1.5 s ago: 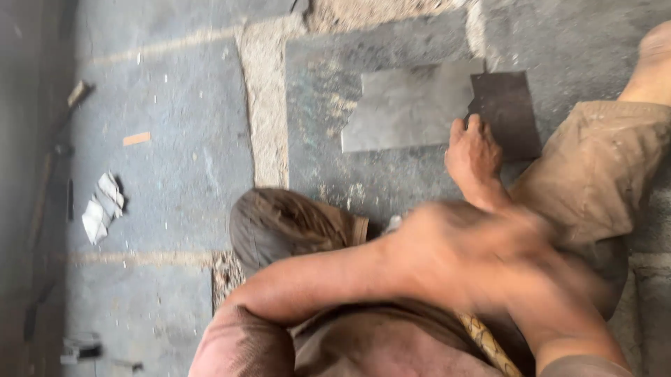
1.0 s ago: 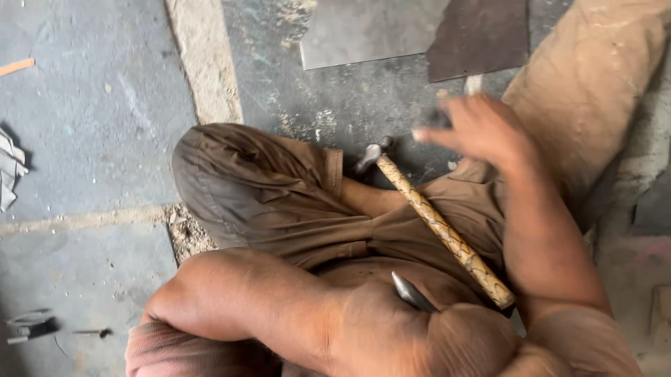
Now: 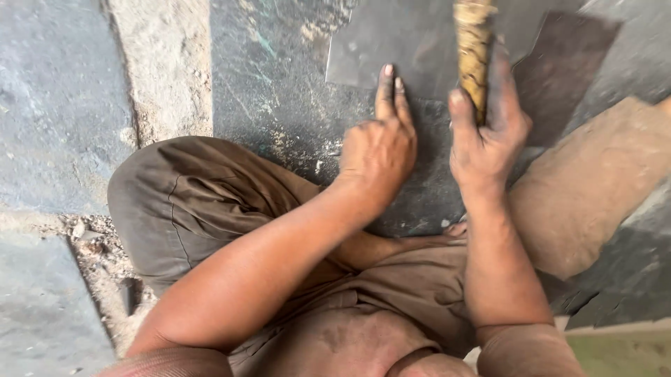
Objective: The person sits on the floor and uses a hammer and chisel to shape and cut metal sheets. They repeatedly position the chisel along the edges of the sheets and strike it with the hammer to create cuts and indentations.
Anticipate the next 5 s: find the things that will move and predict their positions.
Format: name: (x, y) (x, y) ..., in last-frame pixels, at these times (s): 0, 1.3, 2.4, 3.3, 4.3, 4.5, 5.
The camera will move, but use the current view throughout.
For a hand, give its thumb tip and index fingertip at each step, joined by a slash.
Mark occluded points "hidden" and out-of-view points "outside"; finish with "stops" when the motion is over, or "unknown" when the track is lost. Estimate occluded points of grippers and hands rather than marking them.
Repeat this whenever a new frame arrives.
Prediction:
ball-peen hammer with yellow patterned handle: (474, 37) (418, 88) (377, 229) stops
small dark brown metal sheet: (561, 75) (561, 75) (531, 80) (452, 41) (441, 36) stops
large grey metal sheet: (421, 44) (465, 15) (456, 32) (548, 56) (535, 42) stops
left hand: (389, 125)/(389, 79) (395, 139)/(401, 99) (333, 39)/(303, 30) (368, 97)/(362, 60) (346, 74)/(379, 32) (338, 77)/(369, 43) (350, 80)/(380, 46)
right hand: (455, 82)/(499, 41) (416, 110)/(433, 65) (510, 124)/(555, 97) (433, 114)/(473, 63) (457, 122)/(484, 73) stops

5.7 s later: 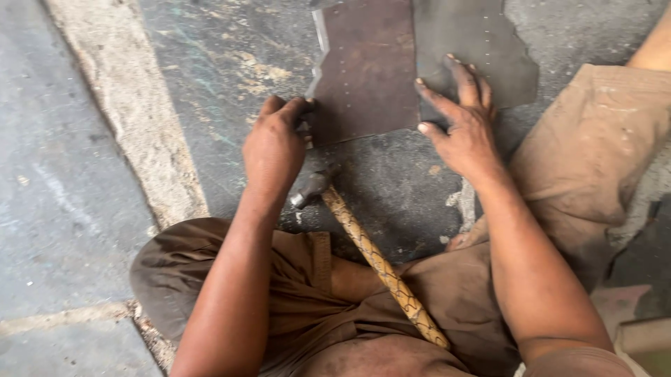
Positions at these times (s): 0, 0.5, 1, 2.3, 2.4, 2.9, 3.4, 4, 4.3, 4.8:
small dark brown metal sheet: (367, 69) (367, 73) (362, 72) (365, 70) (364, 69) (364, 69) (368, 66) (367, 69) (367, 68) (375, 82)
large grey metal sheet: (442, 44) (445, 48) (434, 50) (435, 48) (435, 47) (434, 49) (442, 43) (443, 46) (442, 46) (484, 86)
left hand: (299, 128)/(309, 102) (308, 133)/(310, 106) (298, 130)/(305, 101) (304, 134)/(306, 102) (303, 132)/(307, 102) (300, 131)/(307, 99) (307, 133)/(307, 96) (307, 135)/(310, 103) (294, 122)/(309, 102) (320, 122)/(326, 123)
right hand: (420, 133)/(416, 90) (421, 133)/(415, 92) (419, 134)/(416, 92) (421, 129)/(414, 92) (421, 131)/(414, 92) (421, 132)/(414, 94) (423, 131)/(416, 91) (422, 131)/(416, 92) (424, 130)/(416, 90) (431, 139)/(434, 97)

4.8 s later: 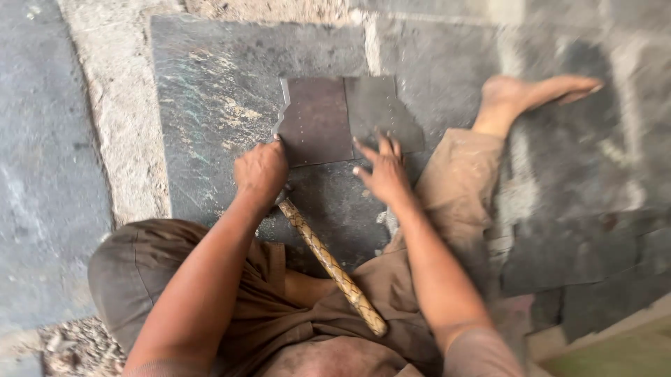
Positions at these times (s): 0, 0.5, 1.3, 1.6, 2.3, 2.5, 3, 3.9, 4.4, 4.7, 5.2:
ball-peen hammer with yellow patterned handle: (323, 257) (304, 269) (296, 290) (325, 287) (352, 283) (354, 282) (355, 282) (362, 202) (383, 184) (377, 184) (488, 166)
dark steel pointed chisel: hidden hidden hidden (258, 127) (285, 140) (293, 153) (283, 152) (299, 156) (286, 127) (284, 126) (290, 127)
left hand: (276, 153)/(279, 156) (280, 141)/(284, 140) (272, 147)/(278, 148) (269, 123)/(268, 140) (299, 149)/(295, 137) (304, 162)/(301, 152) (296, 162)/(292, 152) (302, 161)/(300, 149) (296, 134)/(292, 125) stops
right hand: (357, 172)/(357, 142) (340, 342)/(339, 286) (318, 345)/(318, 284) (345, 332)/(338, 291) (357, 312)/(346, 287) (355, 315)/(345, 287) (355, 322)/(351, 278) (380, 253)/(386, 215) (385, 250)/(403, 210) (382, 246)/(398, 209) (437, 239)/(455, 216)

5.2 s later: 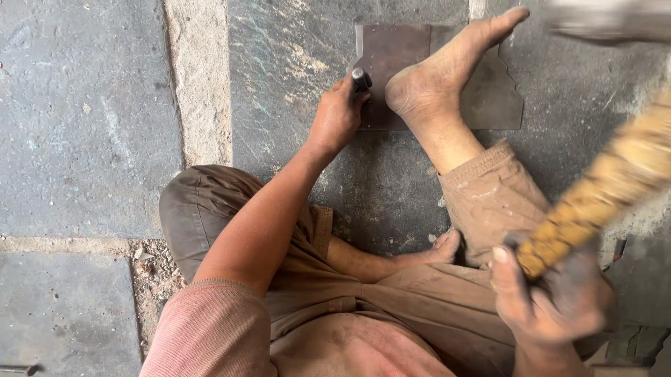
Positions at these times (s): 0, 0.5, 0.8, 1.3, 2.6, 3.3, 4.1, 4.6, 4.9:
ball-peen hammer with yellow patterned handle: (619, 173) (428, 146) (459, 132) (479, 120) (449, 122) (617, 172) (444, 119) (515, 108) (602, 160)
dark steel pointed chisel: (359, 82) (361, 87) (352, 70) (350, 73) (347, 63) (357, 69) (349, 52) (347, 52) (357, 57)
left hand: (363, 95)/(362, 74) (359, 96)/(361, 80) (363, 80)/(359, 72) (363, 81)/(358, 76) (360, 71)/(356, 65) (362, 76)/(364, 67) (361, 60)/(354, 55) (361, 61)/(354, 59) (362, 67)/(360, 59)
right hand: (509, 249)/(543, 227) (442, 208)/(458, 166) (453, 210)/(481, 164) (458, 208)/(493, 165) (445, 198)/(473, 156) (487, 213)/(516, 193) (440, 195)/(469, 153) (460, 199)/(507, 161) (487, 212)/(526, 189)

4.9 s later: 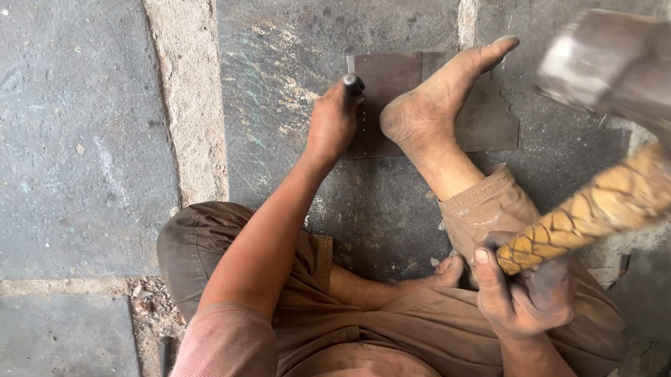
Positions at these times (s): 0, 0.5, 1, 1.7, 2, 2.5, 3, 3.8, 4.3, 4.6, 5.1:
ball-peen hammer with yellow patterned handle: (608, 204) (417, 149) (467, 144) (418, 139) (434, 144) (494, 116) (412, 112) (521, 77) (442, 82) (428, 143) (387, 314)
dark steel pointed chisel: (350, 88) (343, 82) (340, 77) (359, 87) (340, 66) (339, 64) (357, 77) (331, 35) (363, 43) (321, 26) (363, 75)
left hand: (356, 97)/(354, 89) (354, 89)/(351, 85) (353, 86)/(347, 82) (354, 95)/(358, 74) (352, 77)/(350, 69) (352, 73)/(347, 65) (355, 80)/(357, 61) (350, 45)/(341, 41) (359, 54)/(361, 34) (335, 23)/(320, 9) (382, 81)/(371, 80)
right hand: (491, 254)/(531, 231) (429, 220)/(452, 180) (446, 230)/(483, 191) (437, 203)/(455, 169) (440, 213)/(464, 172) (462, 218)/(492, 183) (437, 178)/(457, 133) (466, 168)/(489, 140) (444, 160)/(462, 116) (437, 218)/(457, 173) (399, 369)/(400, 315)

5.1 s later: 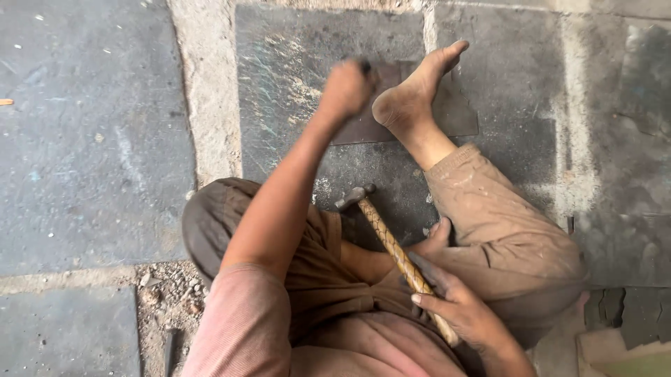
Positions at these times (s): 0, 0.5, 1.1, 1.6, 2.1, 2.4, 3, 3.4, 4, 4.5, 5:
ball-peen hammer with yellow patterned handle: (398, 257) (382, 252) (396, 257) (379, 239) stops
small dark brown metal sheet: (367, 113) (359, 95) (296, 117) (278, 115) (270, 115) (304, 118) (378, 157) (379, 158) (364, 163) (357, 142) (366, 132)
dark steel pointed chisel: (363, 68) (354, 126) (275, 113) (261, 110) (246, 98) (279, 105) (343, 142) (347, 144) (338, 157) (322, 144) (304, 124)
left hand: (378, 71)/(368, 73) (369, 143)/(367, 143) (297, 136)/(269, 116) (288, 152)/(246, 110) (266, 124)/(241, 109) (288, 119)/(276, 105) (357, 154)/(348, 137) (374, 159)/(367, 147) (348, 167)/(349, 169) (336, 140)/(334, 142) (322, 109)/(324, 112)
right hand: (414, 299)/(407, 261) (399, 319)/(400, 287) (447, 291)/(444, 261) (397, 184)/(408, 174) (393, 177)/(399, 162) (397, 162)/(409, 145) (417, 160)/(411, 153) (408, 177)/(406, 161) (414, 188)/(392, 175) (397, 145)/(387, 134) (399, 149)/(405, 133)

